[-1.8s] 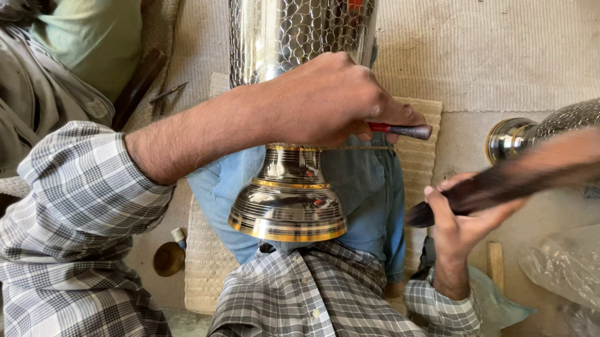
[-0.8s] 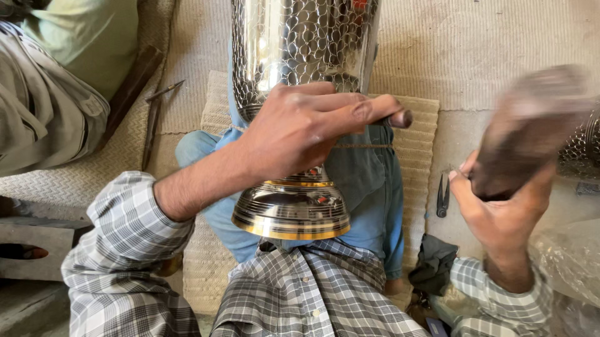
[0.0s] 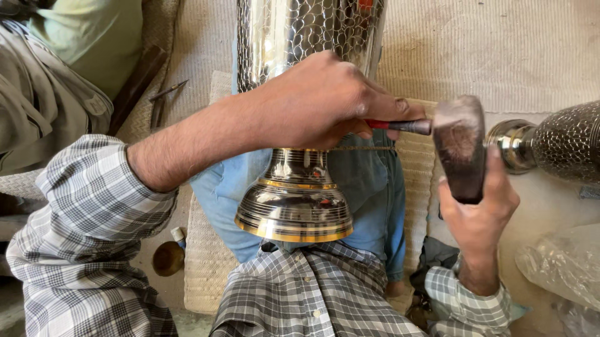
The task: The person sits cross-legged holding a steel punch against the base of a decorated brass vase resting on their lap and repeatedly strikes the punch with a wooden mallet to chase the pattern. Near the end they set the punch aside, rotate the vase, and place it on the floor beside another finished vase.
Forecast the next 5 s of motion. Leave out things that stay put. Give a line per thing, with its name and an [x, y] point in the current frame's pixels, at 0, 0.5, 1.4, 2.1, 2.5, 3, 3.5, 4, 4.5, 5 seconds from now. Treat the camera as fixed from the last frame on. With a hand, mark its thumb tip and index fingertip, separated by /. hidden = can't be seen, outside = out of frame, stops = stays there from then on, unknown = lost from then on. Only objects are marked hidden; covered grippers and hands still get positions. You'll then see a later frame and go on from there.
steel punch with red band: [396, 125] [395, 110] [394, 120] [381, 109] [341, 120] [384, 114] [383, 124] [339, 116] [384, 146] [380, 125]
dark wooden mallet stick: [460, 148] [543, 109] [493, 158] [483, 114] [441, 138] [476, 150] [544, 141] [457, 117] [543, 178] [573, 169]
left hand: [368, 136]/[428, 110] [363, 121]/[397, 88] [364, 133]/[426, 109] [349, 116]/[387, 89] [319, 124]/[348, 104] [358, 129]/[406, 95] [358, 132]/[405, 101] [319, 121]/[350, 93] [343, 136]/[391, 119] [358, 135]/[399, 103]
right hand: [449, 184]/[490, 163] [471, 157]/[545, 119] [446, 189]/[520, 164] [484, 158]/[538, 118] [497, 166]/[535, 126] [454, 180]/[510, 150] [472, 178]/[543, 146] [511, 166]/[520, 108] [492, 185]/[526, 161] [511, 183]/[589, 148]

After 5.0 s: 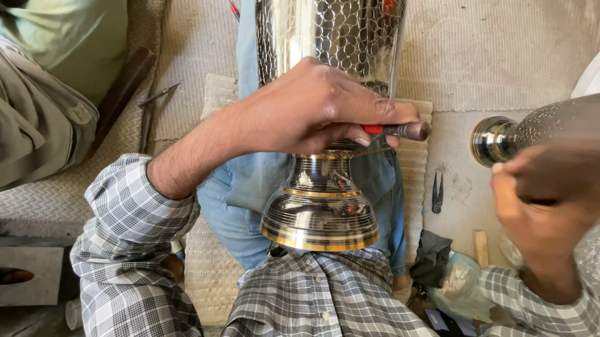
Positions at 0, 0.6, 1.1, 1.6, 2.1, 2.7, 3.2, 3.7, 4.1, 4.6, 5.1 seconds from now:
steel punch with red band: [394, 130] [369, 121] [398, 143] [397, 133] [359, 119] [369, 138] [392, 127] [377, 119] [356, 119] [374, 125] [382, 126]
dark wooden mallet stick: [558, 164] [502, 109] [572, 167] [571, 188] [471, 113] [481, 143] outside [577, 83] [517, 85] [496, 135] [531, 127]
left hand: [370, 140]/[414, 109] [337, 128]/[366, 95] [339, 137]/[396, 122] [373, 145]/[411, 111] [352, 128]/[366, 96] [348, 140]/[373, 123] [371, 139]/[403, 107] [362, 131]/[379, 96] [353, 129]/[353, 102] [364, 134]/[384, 103] [359, 132]/[387, 106]
right hand: [500, 178]/[574, 145] [523, 156]/[559, 104] [528, 182]/[551, 144] [517, 175]/[562, 156] [541, 142]/[538, 105] [545, 173]/[545, 128] [556, 170]/[579, 155] [534, 150]/[538, 126] [561, 133]/[550, 97] [559, 165]/[573, 116] [559, 153]/[567, 138]

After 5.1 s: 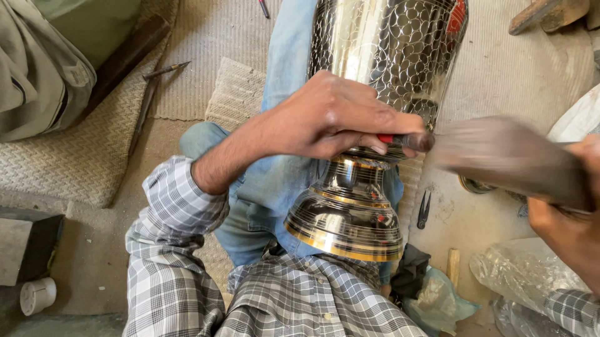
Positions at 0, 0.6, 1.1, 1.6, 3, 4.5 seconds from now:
steel punch with red band: [403, 140] [397, 148] [392, 155] [391, 140] [362, 130] hidden
dark wooden mallet stick: [516, 161] [450, 119] [502, 190] [561, 164] [460, 151] [382, 125]
left hand: [376, 142]/[415, 123] [356, 137]/[360, 110] [362, 151]/[393, 136] [364, 141]/[394, 120] [356, 139]/[375, 118] [329, 152]/[317, 124]
right hand: [537, 187]/[545, 175] [517, 153]/[505, 121] [534, 194]/[529, 166] [544, 181]/[547, 139] [543, 177]/[538, 130] [507, 141]/[430, 101]

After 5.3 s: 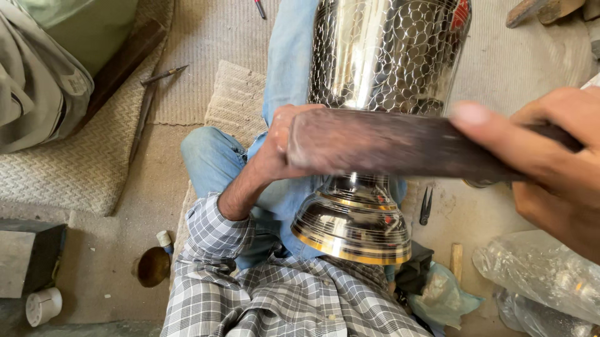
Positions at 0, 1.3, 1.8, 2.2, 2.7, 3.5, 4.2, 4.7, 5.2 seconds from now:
steel punch with red band: hidden [230, 142] [233, 141] [255, 161] [233, 154] [230, 158] [193, 111] [371, 111] [393, 122]
dark wooden mallet stick: [422, 145] [398, 219] [408, 223] [408, 223] [408, 223] [408, 223] [377, 218] [422, 205] [408, 175]
large patterned brass vase: [377, 98] [377, 98] [373, 114] [388, 115] [375, 108] [384, 111] [389, 127] stops
left hand: [334, 159]/[330, 141] [253, 144]/[225, 111] [248, 145]/[225, 112] [266, 178]/[256, 143] [243, 162]/[229, 133] [237, 164]/[228, 134] [207, 119]/[201, 97] [367, 118]/[397, 105] [373, 120]/[419, 106]
right hand: [512, 163]/[457, 126] [387, 206]/[392, 193] [356, 202]/[335, 184] [359, 193]/[339, 177] [365, 201]/[341, 181] [355, 195]/[345, 177] [390, 225]/[387, 199] [390, 205]/[404, 196] [350, 200]/[370, 188]

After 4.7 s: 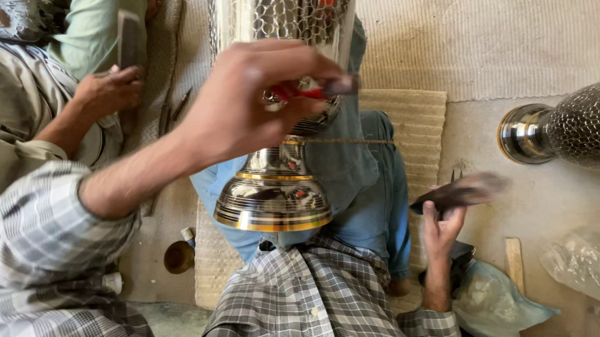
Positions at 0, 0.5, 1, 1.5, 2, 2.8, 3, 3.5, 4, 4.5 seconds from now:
steel punch with red band: [314, 92] [380, 101] [378, 115] [379, 122] [384, 120] [387, 116] [386, 114] [386, 126] [379, 113] [380, 113]
dark wooden mallet stick: [459, 194] [434, 160] [431, 163] [472, 182] [437, 164] [474, 143] [479, 140] [426, 154] [442, 156] [433, 142]
left hand: [317, 100]/[337, 80] [359, 103]/[404, 77] [340, 99]/[356, 98] [353, 109]/[400, 108] [356, 109]/[390, 99] [332, 113]/[400, 90] [328, 114]/[395, 88] [339, 119]/[401, 107] [352, 118]/[406, 95] [352, 116]/[405, 95]
right hand: [425, 197]/[442, 186] [375, 195]/[399, 180] [375, 196]/[407, 179] [403, 197]/[452, 181] [391, 188]/[446, 160] [418, 175]/[460, 152] [427, 171]/[472, 141] [413, 180]/[448, 165] [400, 186]/[455, 157] [410, 177]/[454, 144]

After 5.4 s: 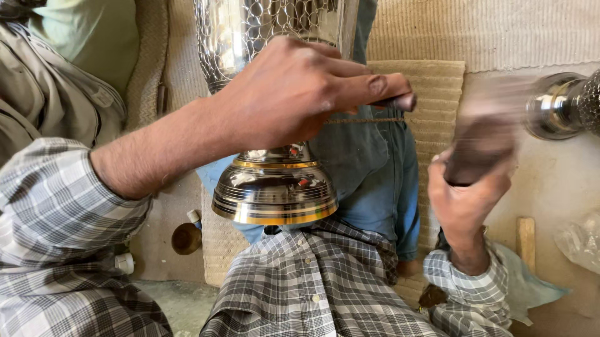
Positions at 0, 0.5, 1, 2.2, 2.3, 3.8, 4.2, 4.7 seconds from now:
steel punch with red band: [396, 101] [387, 92] [389, 90] [385, 97] [385, 101] [387, 93] [385, 92] [363, 80]
dark wooden mallet stick: [486, 136] [475, 136] [461, 122] [484, 136] [507, 157] [490, 131] [528, 114] [490, 92]
left hand: [345, 93]/[409, 77] [360, 101]/[415, 71] [364, 97]/[417, 70] [359, 117]/[418, 81] [356, 117]/[415, 88] [356, 113]/[423, 77] [349, 107]/[411, 69] [328, 89]/[357, 60]
right hand: [435, 156]/[509, 129] [417, 169]/[485, 140] [425, 157]/[498, 120] [425, 167]/[501, 141] [432, 167]/[523, 147] [441, 168]/[500, 138] [451, 153]/[544, 116] [491, 130]/[538, 95]

